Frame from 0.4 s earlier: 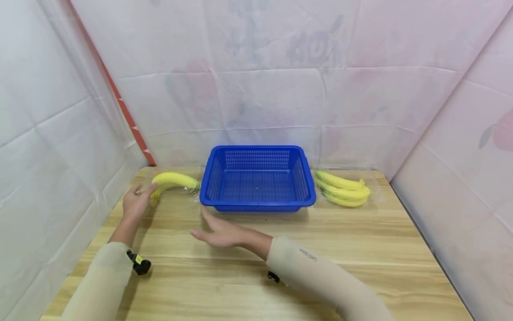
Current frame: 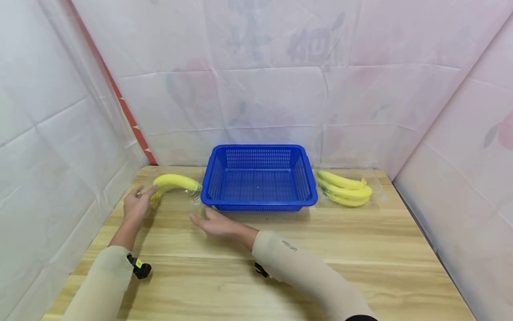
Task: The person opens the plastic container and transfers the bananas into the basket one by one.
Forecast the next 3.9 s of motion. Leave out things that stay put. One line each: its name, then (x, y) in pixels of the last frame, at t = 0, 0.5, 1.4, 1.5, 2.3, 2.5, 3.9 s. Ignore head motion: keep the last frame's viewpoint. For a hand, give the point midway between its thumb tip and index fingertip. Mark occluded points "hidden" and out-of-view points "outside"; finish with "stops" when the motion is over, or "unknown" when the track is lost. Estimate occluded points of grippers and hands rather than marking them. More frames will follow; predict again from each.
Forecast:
clear plastic clamshell container: (173, 189) (172, 191) (169, 196) stops
yellow banana bunch: (174, 180) (173, 182) (170, 188) stops
left hand: (148, 185) (147, 187) (143, 194) (143, 194) (143, 196) stops

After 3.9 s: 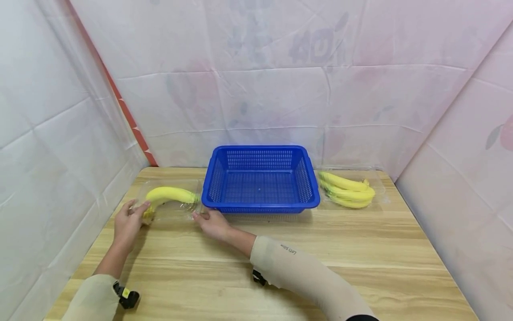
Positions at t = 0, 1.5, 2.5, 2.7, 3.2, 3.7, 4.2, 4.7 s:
clear plastic clamshell container: (169, 201) (173, 231) (190, 237) (194, 237) (200, 238) (211, 239) (221, 238) (224, 239)
yellow banana bunch: (170, 193) (172, 220) (188, 227) (192, 227) (197, 228) (208, 228) (216, 228) (221, 229)
left hand: (142, 201) (142, 223) (161, 229) (165, 229) (172, 229) (183, 229) (193, 231) (198, 239)
right hand: (200, 209) (206, 233) (226, 241) (230, 241) (237, 242) (249, 242) (260, 242) (265, 241)

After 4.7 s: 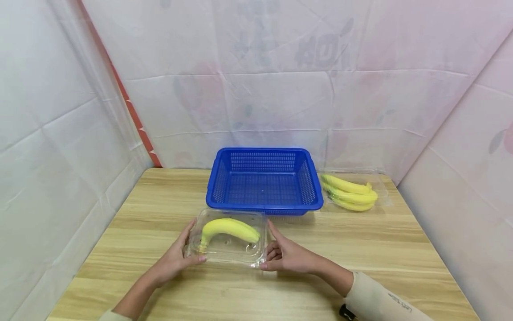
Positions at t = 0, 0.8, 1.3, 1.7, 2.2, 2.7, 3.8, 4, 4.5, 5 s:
right hand: (269, 242) (270, 244) (271, 242) (244, 246) (222, 247) (221, 246) (220, 246) stops

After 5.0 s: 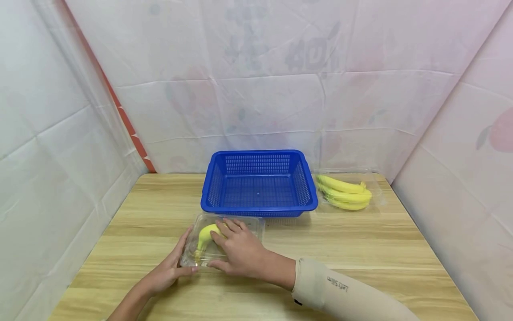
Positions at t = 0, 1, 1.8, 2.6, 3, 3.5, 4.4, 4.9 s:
right hand: (212, 251) (211, 248) (211, 247) (219, 250) (227, 250) (232, 252) (232, 249) (233, 247)

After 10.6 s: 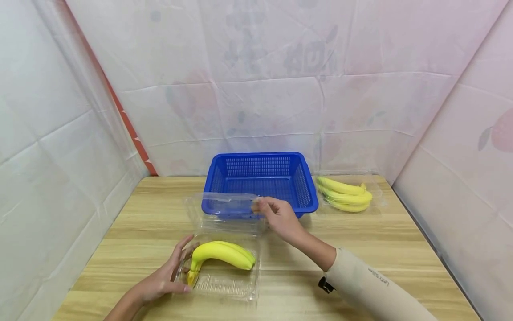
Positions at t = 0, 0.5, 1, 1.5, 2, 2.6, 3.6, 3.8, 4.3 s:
yellow banana bunch: (220, 251) (220, 251) (220, 251) (221, 250) (221, 251) (221, 249) (229, 228) (232, 220) (247, 178)
right hand: (258, 204) (262, 204) (260, 238) (231, 254) (230, 258) (231, 256) (244, 235) (248, 229) (268, 190)

